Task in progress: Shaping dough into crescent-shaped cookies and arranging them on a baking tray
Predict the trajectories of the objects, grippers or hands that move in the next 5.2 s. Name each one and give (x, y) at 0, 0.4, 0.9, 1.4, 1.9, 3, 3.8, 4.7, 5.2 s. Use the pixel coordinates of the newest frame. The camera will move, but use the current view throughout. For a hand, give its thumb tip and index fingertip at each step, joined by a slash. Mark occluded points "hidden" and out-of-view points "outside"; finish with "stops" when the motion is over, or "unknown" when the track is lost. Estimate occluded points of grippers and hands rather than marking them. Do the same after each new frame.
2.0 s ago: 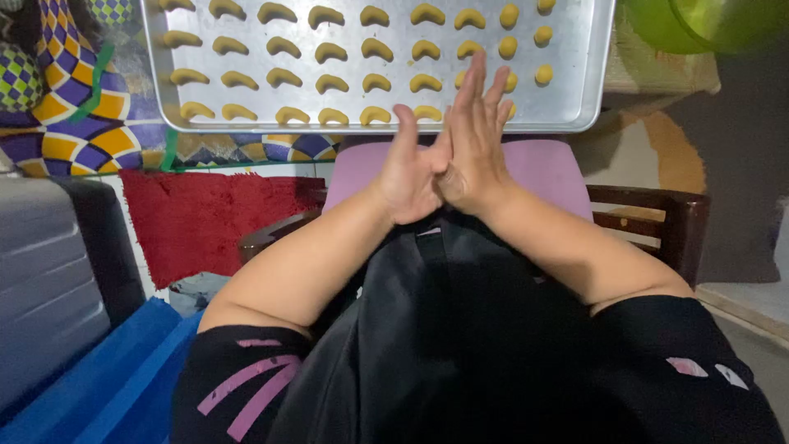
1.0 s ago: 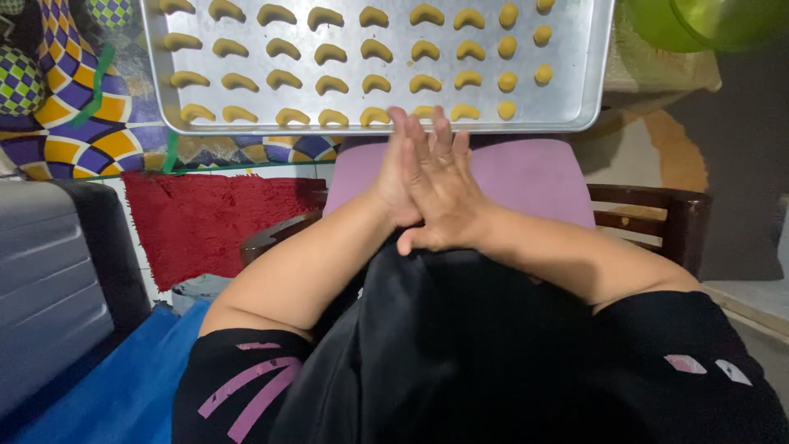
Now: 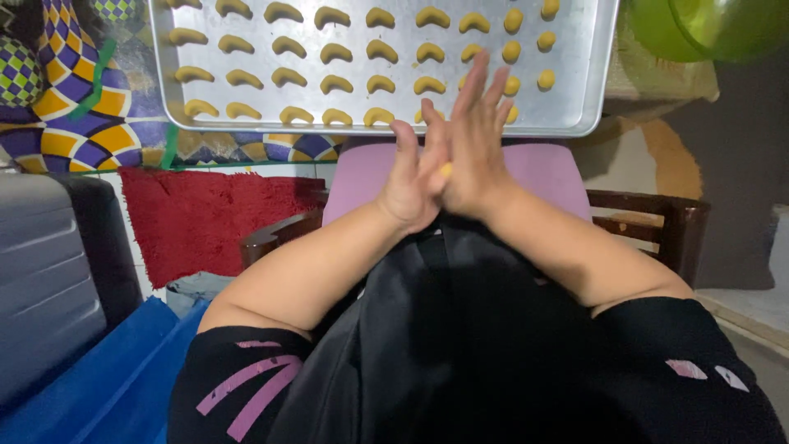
yellow dough piece: (446, 170) (438, 179) (439, 176) (439, 174) hidden (433, 159) (440, 169) (544, 109) (538, 108)
left hand: (390, 127)/(456, 93) (386, 122)/(475, 84) (389, 119)/(443, 98) (388, 123)/(465, 92) (388, 120)/(454, 96) (364, 104)/(441, 90) (429, 116)/(427, 101) (423, 116)/(422, 102) (427, 116)/(431, 106)
right hand: (421, 117)/(483, 62) (422, 197)/(470, 88) (402, 252)/(422, 131) (413, 126)/(469, 64) (430, 138)/(487, 61) (427, 191)/(435, 144) (434, 172)/(434, 166) (540, 118)/(544, 104) (536, 119)/(542, 101)

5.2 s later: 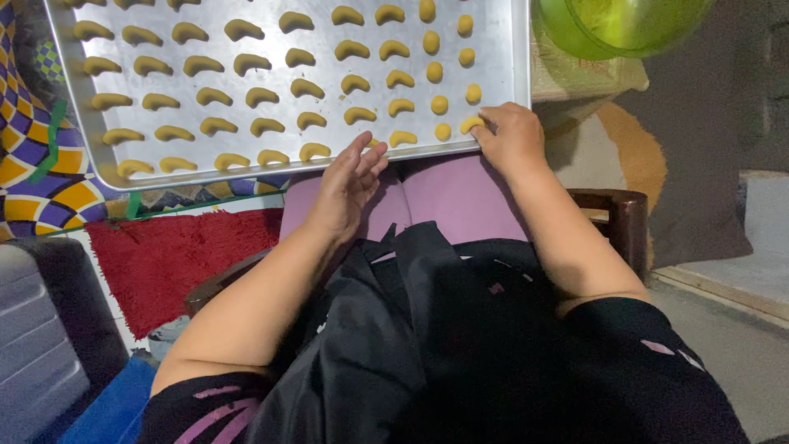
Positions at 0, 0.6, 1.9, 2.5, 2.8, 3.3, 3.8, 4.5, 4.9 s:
yellow dough piece: (471, 123) hidden (457, 134) stops
yellow dough piece: (443, 132) (441, 129) (358, 210) (357, 210) (357, 210) (356, 210) (359, 204) hidden hidden
left hand: (356, 150)/(366, 135) (356, 150)/(366, 134) (287, 143)/(367, 106) (309, 148)/(368, 142) (309, 145)/(394, 145) (279, 144)/(371, 107) (329, 160)/(424, 180) (292, 155)/(380, 108) (302, 148)/(385, 122)
right hand: (477, 130)/(480, 113) (438, 140)/(443, 124) (345, 208)/(357, 121) (334, 296)/(317, 191) (332, 293)/(337, 167) (334, 207)/(354, 126) (334, 174)/(377, 97) (354, 157)/(382, 95) (362, 161)/(382, 96)

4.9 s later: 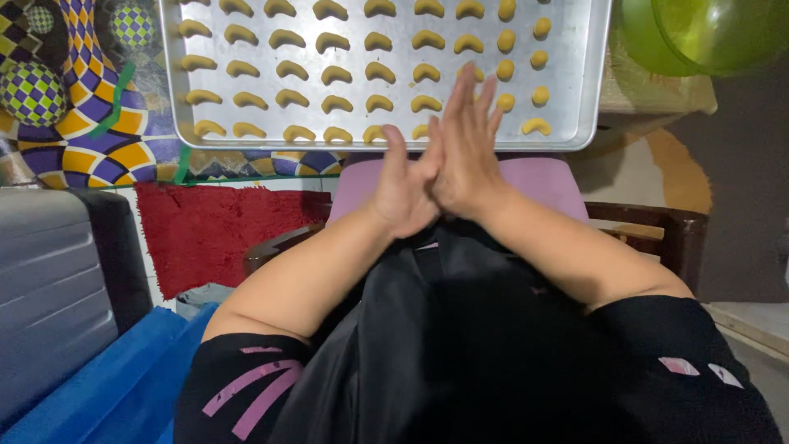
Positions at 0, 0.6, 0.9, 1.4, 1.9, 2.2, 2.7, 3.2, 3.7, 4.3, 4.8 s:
left hand: (381, 121)/(457, 108) (377, 129)/(436, 113) (401, 138)/(483, 166) (374, 125)/(433, 122) (360, 111)/(449, 86) (369, 112)/(449, 92) (358, 108)/(450, 80) (383, 129)/(450, 114) (382, 131)/(441, 86) (363, 130)/(452, 89) (375, 134)/(455, 109)
right hand: (432, 142)/(464, 80) (388, 254)/(404, 145) (408, 161)/(449, 84) (389, 256)/(406, 145) (392, 195)/(430, 111) (386, 264)/(398, 155) (396, 201)/(422, 109) (428, 148)/(467, 70) (406, 209)/(438, 106) (384, 163)/(453, 78) (415, 133)/(461, 80)

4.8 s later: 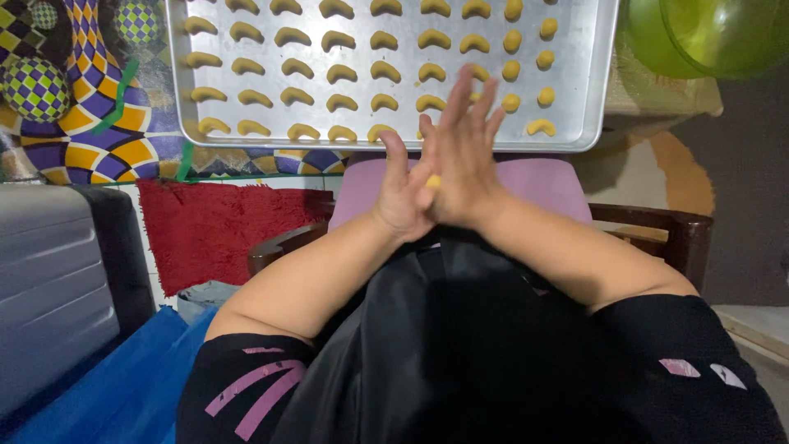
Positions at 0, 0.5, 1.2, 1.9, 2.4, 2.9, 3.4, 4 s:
yellow dough piece: (433, 181) (418, 199) (426, 173) (467, 155) (487, 146) (506, 128) stops
yellow dough piece: (510, 102) (510, 102) (510, 102) (510, 102) (510, 102) (510, 102) (514, 103) (458, 128)
left hand: (381, 135)/(460, 111) (380, 122)/(437, 99) (361, 118)/(447, 103) (438, 143)/(420, 110) (423, 131)/(397, 104) (415, 125)/(402, 113) (407, 116)/(418, 107) (396, 111)/(425, 107)
right hand: (419, 134)/(467, 82) (401, 251)/(426, 135) (430, 178)/(449, 106) (436, 195)/(436, 193) (483, 152)/(485, 139) (504, 140)/(505, 124) (509, 117)/(520, 109) (455, 137)/(463, 114)

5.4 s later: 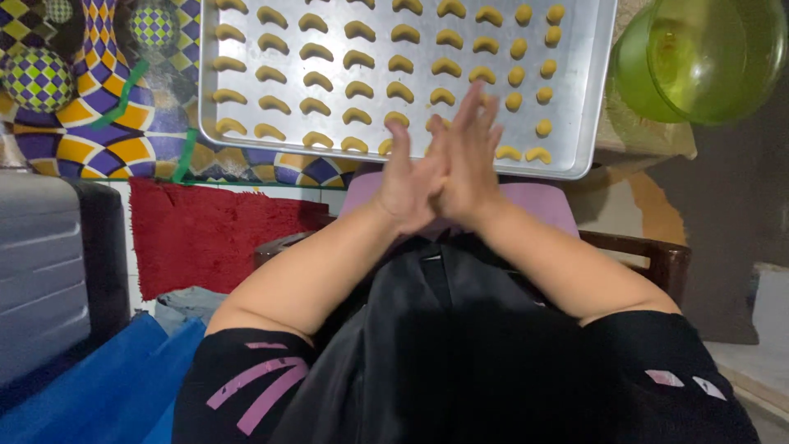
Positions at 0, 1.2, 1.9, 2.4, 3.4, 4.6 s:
left hand: (366, 115)/(443, 94) (408, 136)/(458, 133) (391, 136)/(461, 122) (408, 143)/(479, 128) (380, 122)/(460, 107) (390, 138)/(466, 108)
right hand: (418, 160)/(468, 91) (443, 139)/(483, 84) (432, 148)/(481, 95) (415, 155)/(483, 95) (391, 222)/(433, 128) (437, 201)/(463, 102)

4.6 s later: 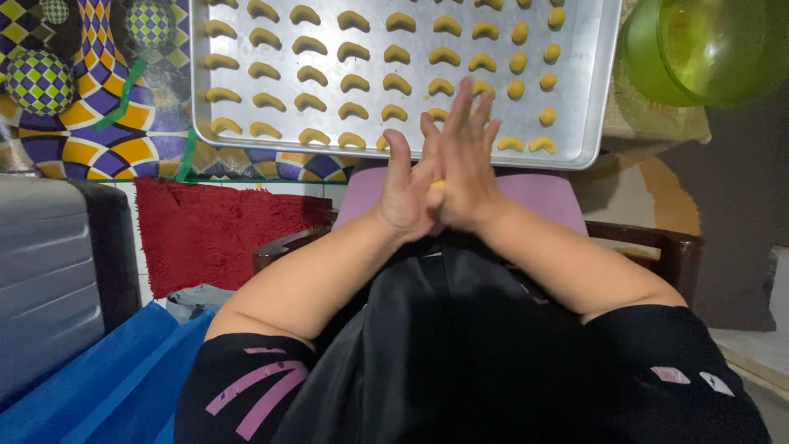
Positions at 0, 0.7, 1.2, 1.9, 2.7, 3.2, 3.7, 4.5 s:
yellow dough piece: (438, 186) (424, 201) (431, 180) (442, 176) (517, 121) (511, 111) stops
yellow dough piece: (515, 89) (515, 89) (515, 89) (515, 89) (515, 89) (515, 89) (516, 84) (432, 180)
left hand: (382, 135)/(462, 99) (389, 132)/(445, 108) (380, 117)/(477, 120) (378, 125)/(425, 112) (438, 151)/(420, 122) (426, 140)/(414, 129) (430, 135)/(424, 127) (401, 127)/(460, 134)
right hand: (434, 198)/(460, 92) (409, 250)/(432, 141) (408, 201)/(450, 90) (435, 184)/(435, 164) (500, 133)/(506, 122) (502, 128)/(506, 113) (499, 94)/(523, 105) (441, 163)/(437, 113)

